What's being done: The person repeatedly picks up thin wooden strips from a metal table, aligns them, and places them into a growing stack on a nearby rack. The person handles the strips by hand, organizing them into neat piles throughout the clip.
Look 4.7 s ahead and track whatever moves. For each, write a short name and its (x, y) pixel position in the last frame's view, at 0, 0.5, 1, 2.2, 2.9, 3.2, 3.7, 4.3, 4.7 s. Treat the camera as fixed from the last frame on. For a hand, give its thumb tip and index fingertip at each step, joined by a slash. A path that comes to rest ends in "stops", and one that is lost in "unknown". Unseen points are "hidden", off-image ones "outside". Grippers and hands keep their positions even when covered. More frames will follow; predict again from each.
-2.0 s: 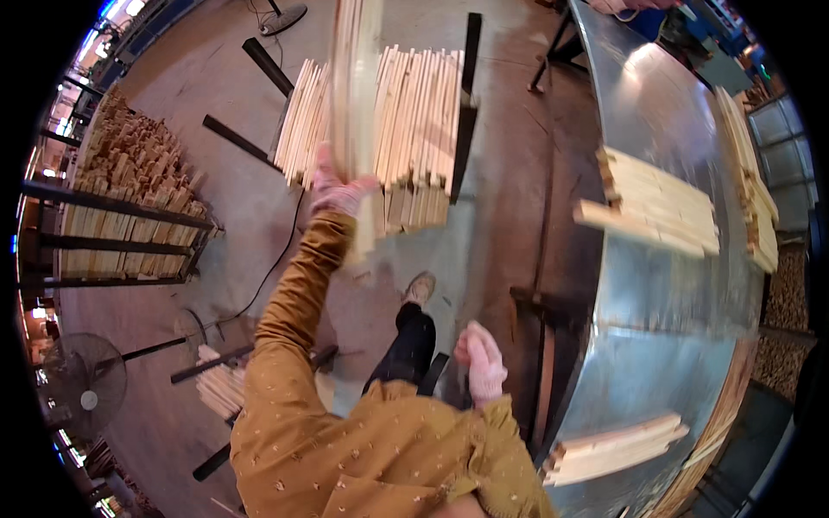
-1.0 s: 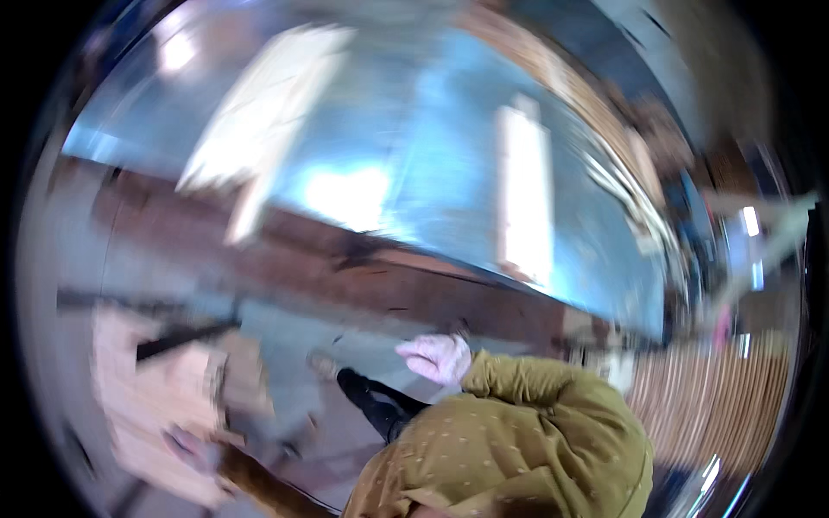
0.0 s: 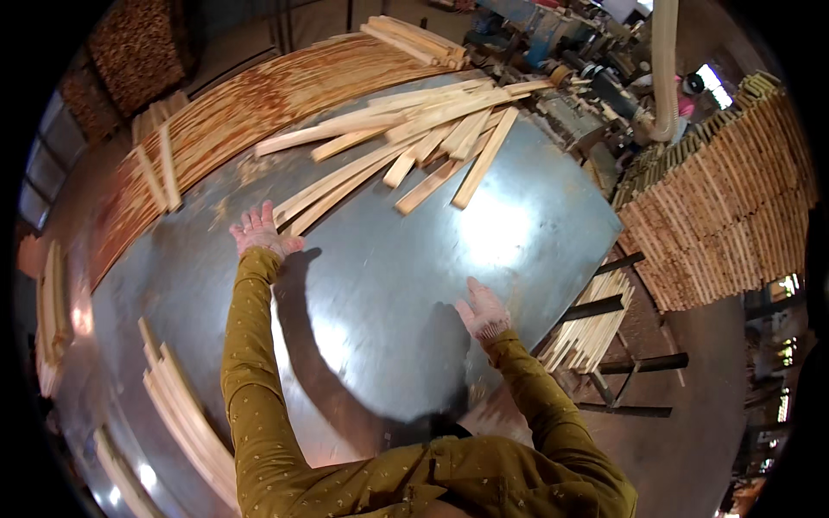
small bunch of wooden strips: (343, 181) (352, 294) (324, 368) (324, 368) hidden hidden hidden hidden hidden
long pale wooden strip: (343, 127) (343, 127) (343, 133) (257, 321) (270, 330) (270, 330) (221, 406) (241, 410) (242, 418)
flat wooden strip: hidden hidden hidden (316, 382) (316, 382) (316, 382) (316, 382) (319, 391) (286, 381)
wide pale wooden strip: hidden hidden hidden hidden hidden (312, 257) (246, 332) (299, 383) (299, 383)
long narrow wooden strip: hidden hidden hidden hidden hidden hidden (321, 353) (321, 353) (325, 323)
left hand: (292, 244)/(262, 207) (371, 320)/(347, 309) (365, 118)/(349, 106) (399, 328)/(395, 293) (216, 471)/(185, 476) (259, 447)/(232, 434) (265, 441)/(257, 430) (272, 441)/(256, 432) (272, 459)/(252, 454)
right hand: (457, 299)/(470, 277) (465, 141)/(494, 151) (465, 154)/(481, 152) (479, 311)/(472, 295) (363, 340)/(371, 282) (351, 299)/(373, 283) (333, 345)/(313, 317) (366, 382)/(342, 345) (284, 337)/(269, 303)

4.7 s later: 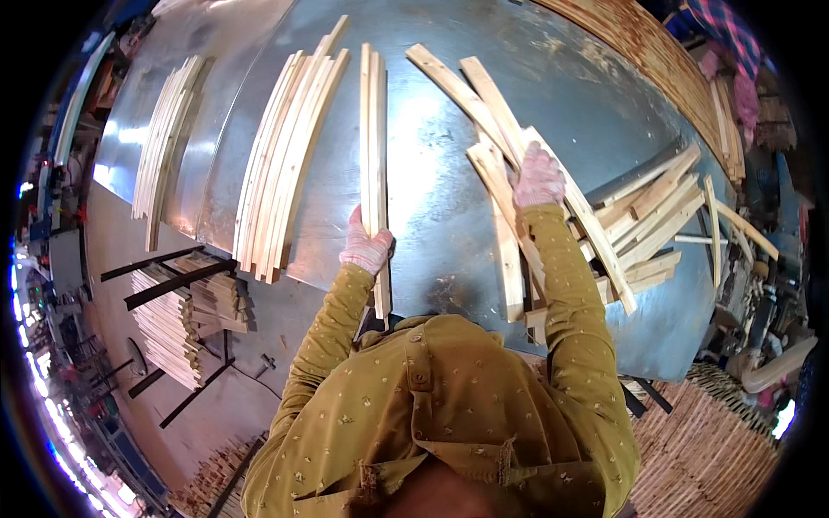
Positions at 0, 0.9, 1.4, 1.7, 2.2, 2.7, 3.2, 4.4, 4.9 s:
long pale wooden strip: (373, 168) (319, 138) hidden hidden hidden hidden hidden hidden hidden
flat wooden strip: (503, 201) (503, 201) (503, 201) (514, 208) (479, 220) (420, 194) (324, 166) hidden hidden
wide pale wooden strip: (460, 95) (460, 95) (460, 95) (503, 226) (456, 240) (414, 216) hidden hidden hidden
long narrow wooden strip: (583, 214) (585, 217) (585, 217) (585, 217) (585, 217) (585, 217) (585, 217) (590, 337) (591, 268)
tan wooden strip: hidden (535, 200) (535, 200) (535, 200) (535, 200) (475, 201) (345, 152) hidden hidden
left hand: (386, 228)/(366, 204) (327, 225)/(301, 184) (317, 226)/(294, 184) (374, 229)/(348, 185) (468, 204)/(471, 202) (432, 184)/(407, 164) (349, 216)/(314, 181) (584, 292)/(609, 277) (564, 254)/(562, 241)
right hand: (518, 172)/(539, 144) (331, 150)/(368, 142) (366, 164)/(402, 144) (496, 258)/(541, 228) (486, 195)/(471, 194) (468, 158)/(470, 176) (386, 156)/(410, 135) (618, 326)/(624, 325) (613, 269)/(597, 249)

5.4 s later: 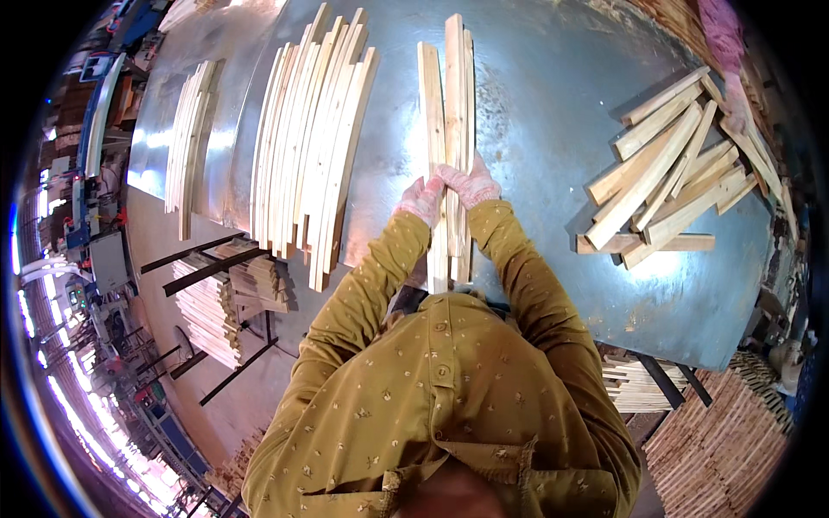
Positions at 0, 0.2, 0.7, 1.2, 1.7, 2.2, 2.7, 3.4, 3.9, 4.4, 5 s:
long narrow wooden strip: (456, 142) (456, 137) (469, 142) (497, 138) hidden hidden hidden hidden hidden hidden hidden
bunch of knotty wooden strips: (431, 129) (408, 114) (431, 128) (428, 143) (411, 124) (413, 106) stops
bunch of long wooden strips: hidden hidden hidden hidden (642, 63) (642, 63) (660, 67) (634, 108) (552, 145) (494, 146) (479, 140)
yellowish wooden strip: hidden hidden hidden hidden hidden hidden hidden hidden (609, 155) (530, 170) (527, 152)
left hand: (435, 181)/(420, 181) (397, 180)/(375, 161) (436, 187)/(432, 164) (391, 180)/(428, 198) (405, 217)/(374, 187) (489, 135)/(463, 92) (617, 105)/(602, 84) (595, 146)/(600, 139) (521, 215)/(520, 196) (490, 220)/(494, 209) (472, 208)/(440, 174)
right hand: (436, 169)/(455, 152) (436, 164)/(450, 153) (465, 149)/(466, 144) (484, 118)/(488, 121) (601, 167)/(653, 166) (649, 186)/(685, 181) (655, 198)/(680, 199) (644, 226)/(660, 213) (566, 188)/(577, 177) (525, 219)/(518, 212) (513, 220)/(532, 202)

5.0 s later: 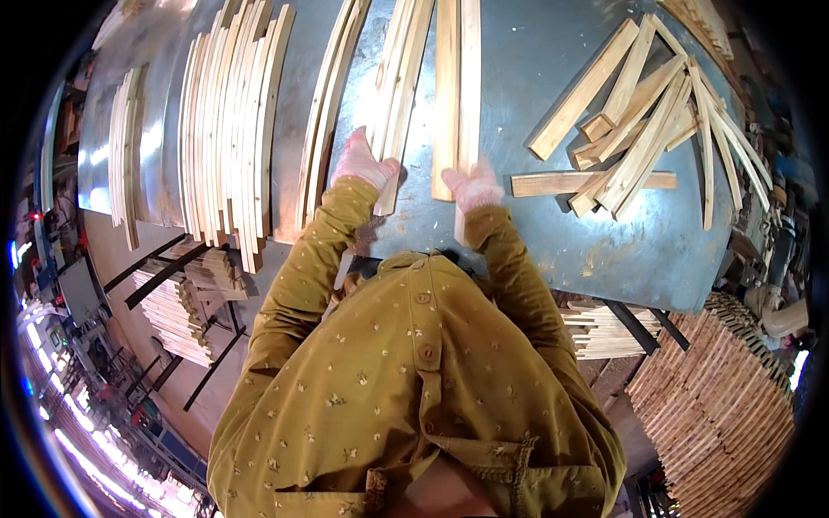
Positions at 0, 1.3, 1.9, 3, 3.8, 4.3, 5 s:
bunch of knotty wooden strips: (328, 104) (328, 104) (328, 104) (328, 104) (328, 104) (339, 83) (319, 77)
bunch of long wooden strips: (399, 91) hidden (401, 67) stops
yellowish wooden strip: (453, 97) (437, 11) (174, 51) hidden hidden hidden hidden
pinkish wooden strip: (583, 88) (583, 88) hidden (601, 70) (580, 62) (492, 65) (338, 84)
left hand: (394, 161)/(359, 131) (423, 117)/(433, 105) (180, 115)/(171, 124) (416, 122)/(433, 96) (291, 144)/(264, 124) (339, 182)/(296, 151) (324, 172)/(290, 154)
right hand: (442, 170)/(465, 149) (531, 149)/(542, 123) (507, 119)/(519, 112) (547, 110)/(581, 121) (563, 117)/(575, 101) (473, 152)/(480, 123) (321, 158)/(353, 132)

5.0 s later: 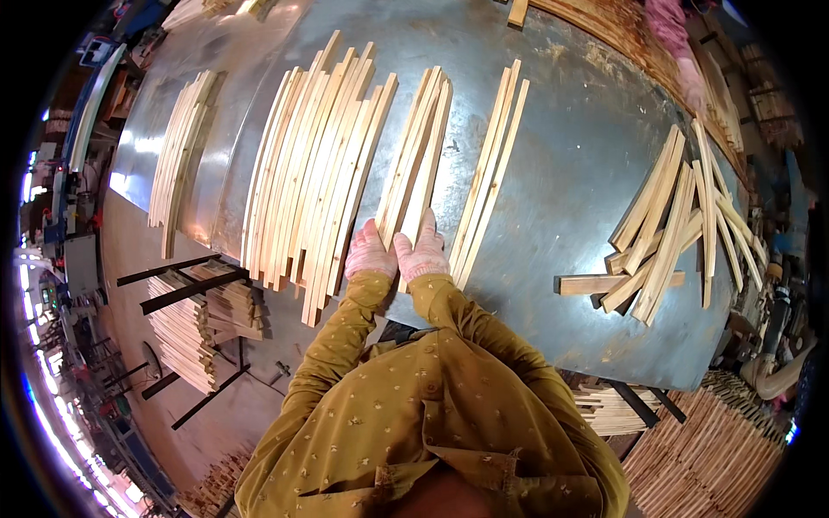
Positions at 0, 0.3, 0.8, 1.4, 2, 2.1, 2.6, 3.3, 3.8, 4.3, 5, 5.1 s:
bunch of knotty wooden strips: (408, 155) (408, 152) hidden hidden (603, 314) (553, 301) (220, 307) (172, 378) (185, 368) hidden hidden hidden
bunch of long wooden strips: (492, 175) (492, 175) (492, 175) (492, 175) (492, 175) (492, 175) (492, 175) (492, 175) (492, 175) (492, 175) (418, 192) (416, 190)
pinkish wooden strip: (427, 168) (480, 155) (627, 454) (611, 428) hidden hidden hidden hidden hidden hidden hidden hidden
dark-edged wooden strip: hidden hidden hidden hidden hidden hidden hidden hidden hidden hidden (673, 276) (682, 252)
left hand: (398, 247)/(366, 221) (396, 244)/(364, 217) (458, 247)/(440, 213) (560, 310)/(548, 284) (590, 375)/(599, 345) (540, 371)/(561, 334) (262, 333)/(249, 320) (199, 382)/(198, 392) (198, 364)/(200, 369) (198, 337)/(197, 319) (407, 253)/(381, 212) (407, 255)/(382, 214)
right hand: (404, 236)/(433, 217) (474, 278)/(484, 254) (585, 434)/(588, 432) (579, 425)/(579, 423) (624, 391)/(635, 384) (613, 369)/(623, 359) (506, 291)/(508, 270) (224, 283)/(225, 277) (195, 316)/(194, 309) (361, 296)/(375, 280) (564, 269)/(591, 266) (629, 277)/(656, 284)

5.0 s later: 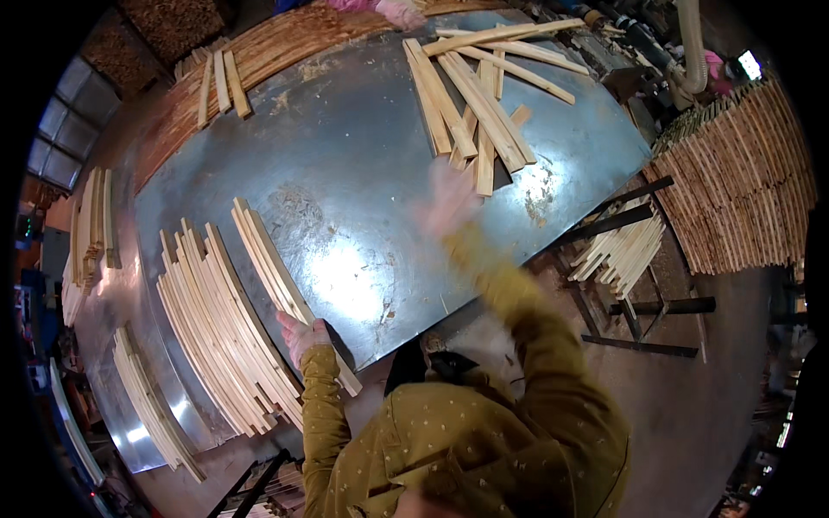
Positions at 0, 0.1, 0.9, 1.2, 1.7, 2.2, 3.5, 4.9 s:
dark-edged wooden strip: (490, 114) (472, 94) (384, 174) (368, 192) stops
flat pale wooden strip: hidden hidden (403, 108) (400, 92) (417, 92) (406, 173) (333, 224) (333, 224)
pair of wooden strips: (434, 97) (434, 97) (434, 97) (434, 97) (516, 114) (477, 119) (506, 146) (414, 158)
brownish wooden strip: hidden hidden (468, 117) (468, 117) (468, 117) (468, 117) (468, 117) (530, 120)
left hand: (318, 323)/(276, 315) (320, 325)/(277, 316) (408, 192)/(409, 204) (395, 232)/(362, 251) (438, 147)/(408, 138) (441, 215)/(423, 223) (453, 223)/(409, 219) (456, 220)/(413, 226)
right hand: (417, 212)/(433, 187) (472, 158)/(498, 136) (456, 162)/(463, 143) (443, 141)/(455, 124) (549, 161)/(527, 159) (547, 206)/(535, 181) (515, 168)/(506, 160) (522, 61)/(502, 56)

